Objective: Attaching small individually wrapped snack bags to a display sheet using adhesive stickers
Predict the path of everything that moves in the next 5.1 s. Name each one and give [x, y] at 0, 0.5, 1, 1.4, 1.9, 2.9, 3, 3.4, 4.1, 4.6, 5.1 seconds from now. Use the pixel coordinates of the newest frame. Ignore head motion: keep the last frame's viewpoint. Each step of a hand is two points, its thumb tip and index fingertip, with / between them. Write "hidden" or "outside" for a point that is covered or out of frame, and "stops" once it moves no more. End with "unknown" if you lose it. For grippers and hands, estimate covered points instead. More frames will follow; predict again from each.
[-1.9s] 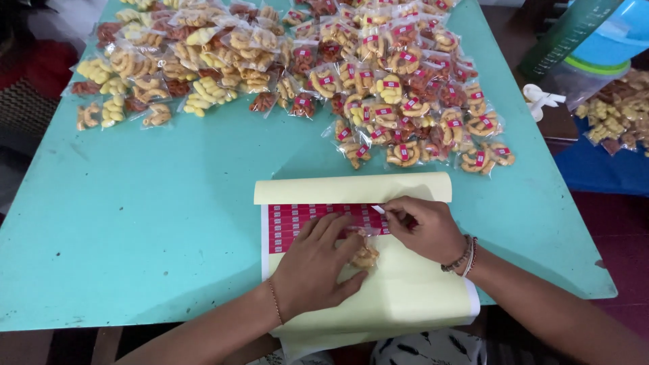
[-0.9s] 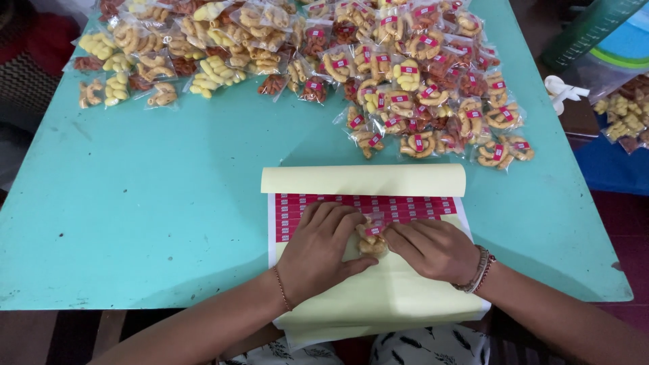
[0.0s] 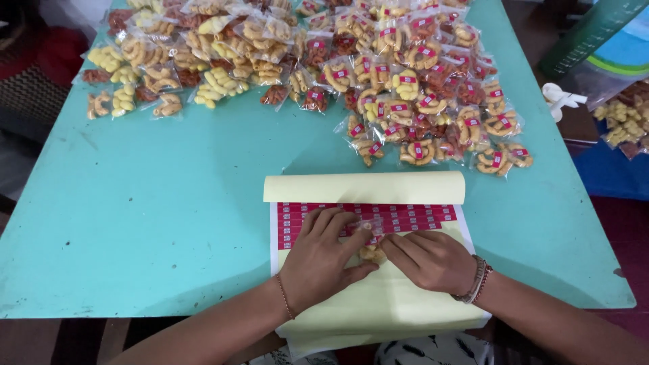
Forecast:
right hand: [391, 247]/[386, 243] [393, 244]/[386, 242] [394, 242]/[385, 241] [393, 243]/[384, 241] [399, 241]/[391, 237] [390, 264]/[385, 244] [389, 264]/[386, 244] [387, 266]/[387, 243] [385, 270]/[377, 244] [385, 271]/[369, 245] [381, 275]/[370, 244]

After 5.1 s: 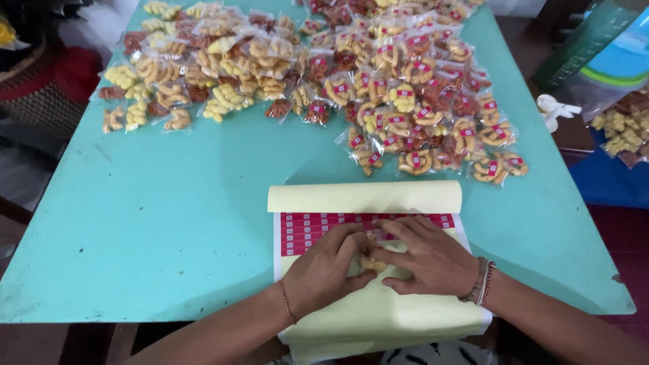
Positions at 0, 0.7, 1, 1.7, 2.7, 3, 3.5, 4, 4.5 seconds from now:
clear bag of tan curled snacks: [372, 258] [370, 242] [379, 231] [391, 39] hidden hidden hidden hidden hidden
clear bag of red-brown snacks: [279, 109] [279, 109] [279, 109] [279, 109] [279, 109] [279, 109] [279, 109] [275, 109] [270, 126]
small pink label sticker: hidden hidden [387, 221] [397, 33] hidden hidden hidden hidden hidden
left hand: [373, 272]/[365, 242] [387, 281]/[353, 247] [382, 276]/[347, 244] [357, 283]/[343, 226] [344, 307]/[336, 250] [341, 302]/[339, 254] [229, 119]/[225, 105] [273, 109]/[264, 124] [251, 115]/[248, 139]
right hand: [382, 282]/[370, 251] [382, 265]/[372, 251] [393, 253]/[374, 229] [396, 56]/[399, 29] [445, 240]/[427, 224] [459, 237]/[434, 226] [459, 238]/[437, 226] [460, 235]/[433, 226] [464, 235]/[432, 225]

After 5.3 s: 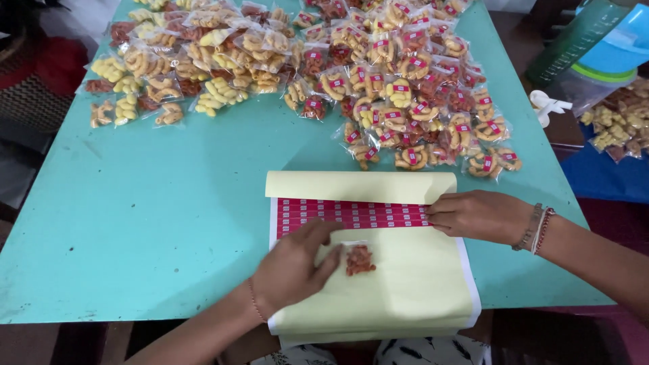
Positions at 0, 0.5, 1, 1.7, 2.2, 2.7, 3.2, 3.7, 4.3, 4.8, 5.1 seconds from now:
clear bag of red-brown snacks: [359, 259] [359, 259] [363, 259] [364, 260] [365, 259] [364, 257] [366, 260] stops
small pink label sticker: hidden hidden hidden hidden [425, 221] [425, 221] [425, 214] [375, 258] [373, 259] stops
left hand: [341, 251]/[343, 226] [289, 232]/[294, 228] [357, 288]/[364, 259] [359, 289]/[364, 258] [357, 289]/[366, 257] [358, 289]/[365, 256] [353, 277]/[365, 262] [357, 279]/[365, 268] stops
right hand: [443, 229]/[431, 223] [452, 227]/[432, 222] [440, 228]/[438, 223] [439, 229]/[429, 219] [451, 228]/[434, 223] [442, 223]/[438, 221] [436, 223]/[430, 212] [392, 263]/[395, 264] [389, 267]/[380, 258] stops

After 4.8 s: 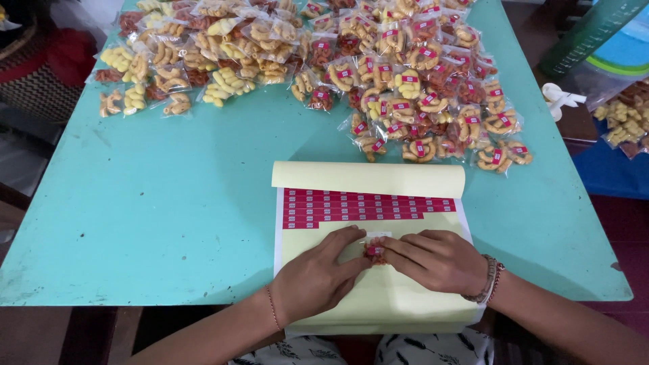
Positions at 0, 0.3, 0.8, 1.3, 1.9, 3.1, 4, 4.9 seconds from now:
left hand: [361, 268]/[370, 259] [361, 268]/[371, 259] [361, 269]/[370, 256] [359, 268]/[373, 258] [358, 269]/[371, 259] [355, 276]/[374, 261] [372, 290]/[378, 240] [363, 283]/[367, 255]
right hand: [390, 254]/[382, 249] [392, 254]/[381, 249] [393, 250]/[381, 249] [395, 249]/[381, 248] [396, 259]/[387, 251] [395, 276]/[388, 251] [390, 277]/[375, 244] [396, 271]/[378, 254]

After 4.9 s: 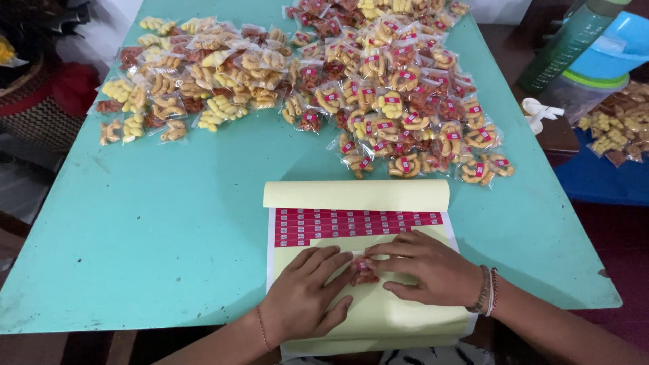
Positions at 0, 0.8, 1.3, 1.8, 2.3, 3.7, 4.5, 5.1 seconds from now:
clear bag of red-brown snacks: [364, 269] [406, 113] [394, 49] hidden hidden hidden hidden hidden
clear bag of tan curled snacks: [293, 108] [293, 108] [293, 108] [293, 108] [288, 111] [346, 246] [361, 270] [364, 266]
small pink label sticker: [364, 265] [406, 109] [394, 45] hidden hidden hidden hidden hidden
left hand: [351, 299]/[355, 271] [348, 315]/[348, 283] [341, 303]/[341, 287] [332, 293]/[333, 283] [329, 292]/[334, 282] [342, 259]/[329, 226] [351, 297]/[356, 276] [349, 294]/[360, 272]
right hand: [384, 286]/[367, 269] [399, 125]/[400, 115] [394, 59]/[396, 42] [367, 48]/[358, 45] [298, 108]/[290, 99] [419, 236]/[410, 228] [418, 239]/[409, 227] [427, 233]/[412, 229]

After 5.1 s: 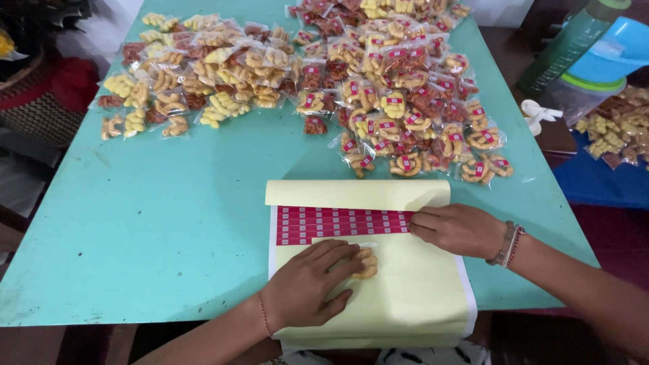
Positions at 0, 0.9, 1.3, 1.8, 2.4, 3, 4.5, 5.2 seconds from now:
small pink label sticker: [404, 229] [404, 229] [404, 229] [404, 229] [404, 229] [404, 229] [404, 222] [372, 258]
left hand: [350, 289]/[362, 268] [348, 290]/[362, 264] [349, 291]/[362, 265] [349, 290]/[361, 263] [348, 289]/[361, 264] [350, 290]/[362, 265] [354, 294]/[366, 264] [361, 311]/[376, 267]
right hand: [426, 231]/[411, 227] [425, 232]/[416, 228] [426, 226]/[416, 227] [425, 231]/[413, 228] [422, 225]/[417, 230] [441, 229]/[418, 229] [424, 225]/[427, 231] [388, 261]/[389, 261]

